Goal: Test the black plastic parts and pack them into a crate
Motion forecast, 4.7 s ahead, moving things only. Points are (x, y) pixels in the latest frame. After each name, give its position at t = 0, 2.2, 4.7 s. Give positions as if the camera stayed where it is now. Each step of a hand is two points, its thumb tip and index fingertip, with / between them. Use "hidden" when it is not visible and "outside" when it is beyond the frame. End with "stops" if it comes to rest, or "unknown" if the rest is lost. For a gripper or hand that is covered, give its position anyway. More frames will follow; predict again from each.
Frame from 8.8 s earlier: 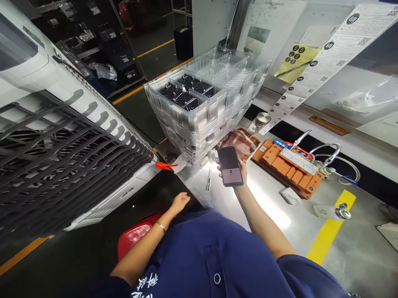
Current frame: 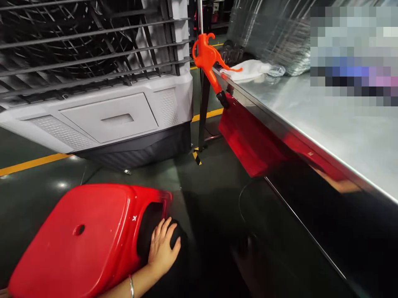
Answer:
left hand: (175, 236)/(176, 224) (209, 278)/(216, 233) (175, 283)/(176, 272)
right hand: (234, 248)/(239, 229) outside (281, 162)/(282, 150)

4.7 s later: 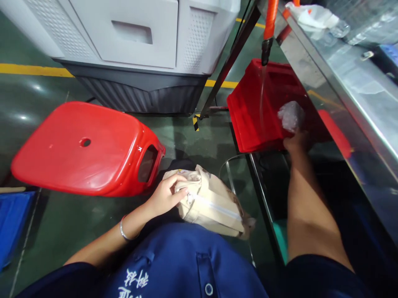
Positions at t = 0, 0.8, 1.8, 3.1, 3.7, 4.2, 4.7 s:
beige canvas bag: (208, 203) (223, 205) (221, 201) (214, 192) (217, 192) (214, 191) (211, 190)
crumpled whitish plastic wrapper: (290, 116) (309, 121) stops
black plastic bag: hidden hidden (211, 191) (209, 178) (213, 177) (213, 178) (217, 175)
left hand: (187, 189)/(186, 185) (207, 180)/(204, 180) (204, 206)/(200, 201) (189, 171)/(193, 165) (195, 163)/(194, 160) (197, 173)/(194, 170) (204, 182)/(205, 176)
right hand: (287, 133)/(292, 125) (209, 198)/(204, 195) (233, 180)/(227, 180) (229, 178)/(229, 180) (205, 190)/(202, 185) (206, 190)/(205, 192) (205, 180)/(204, 176)

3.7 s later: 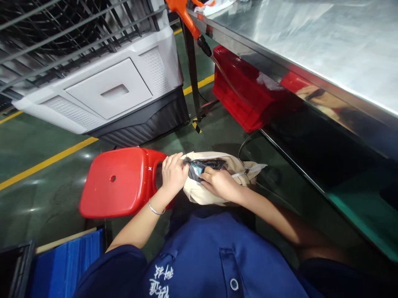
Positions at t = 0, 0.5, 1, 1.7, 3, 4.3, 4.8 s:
beige canvas bag: (215, 180) (214, 180) (212, 180) (213, 184) (206, 188) (208, 184) (211, 185)
light blue flat packet: (197, 171) (197, 172) (199, 168) (202, 173) (250, 218) (247, 191) (281, 238)
white tissues: hidden hidden hidden hidden hidden (224, 170) (227, 188)
black plastic bag: (205, 168) (206, 169) (208, 164) (203, 164) (186, 172) stops
left hand: (184, 163)/(185, 160) (191, 170)/(190, 169) (200, 175)/(201, 170) (202, 183)/(203, 167) (194, 171)/(193, 177) (214, 176)/(218, 170) (216, 172)/(219, 171)
right hand: (203, 182)/(202, 179) (206, 182)/(209, 184) (203, 173)/(204, 171) (204, 177)/(204, 179) (221, 194)/(228, 199) (234, 166)/(229, 167) (249, 204)/(241, 205)

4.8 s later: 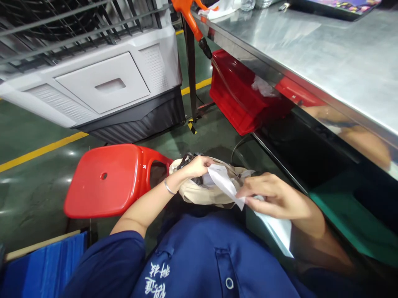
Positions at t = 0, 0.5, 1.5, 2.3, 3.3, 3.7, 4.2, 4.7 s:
beige canvas bag: (206, 184) (204, 184) (198, 184) (204, 184) (203, 186) (203, 186) (203, 186) (205, 181)
light blue flat packet: (277, 229) (247, 191) (256, 203) (253, 180) (219, 158) (207, 165) (173, 153) (165, 171)
white tissues: (225, 184) (224, 178) (232, 196) (217, 163) (213, 155) (203, 169) (168, 150) (165, 177)
right hand: (246, 199)/(239, 200) (230, 162)/(228, 164) (229, 171)/(225, 172) (230, 155)/(224, 152) (232, 129)/(228, 127) (220, 136)/(216, 131) (186, 164)/(182, 154) (189, 172)/(184, 169)

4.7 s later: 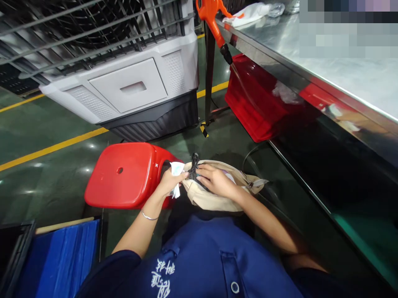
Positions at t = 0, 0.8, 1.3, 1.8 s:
light blue flat packet: (177, 171) (176, 162) (258, 183) (257, 181)
white tissues: (176, 177) (174, 163) (256, 183) (255, 183)
black plastic bag: (194, 169) (202, 175) stops
left hand: (186, 171)/(182, 168) (184, 163)/(179, 161) (264, 195)/(256, 186) (254, 185)/(254, 182)
right hand: (201, 175)/(195, 172) (252, 179)/(251, 180) (266, 186)/(262, 187) (277, 186)/(270, 187)

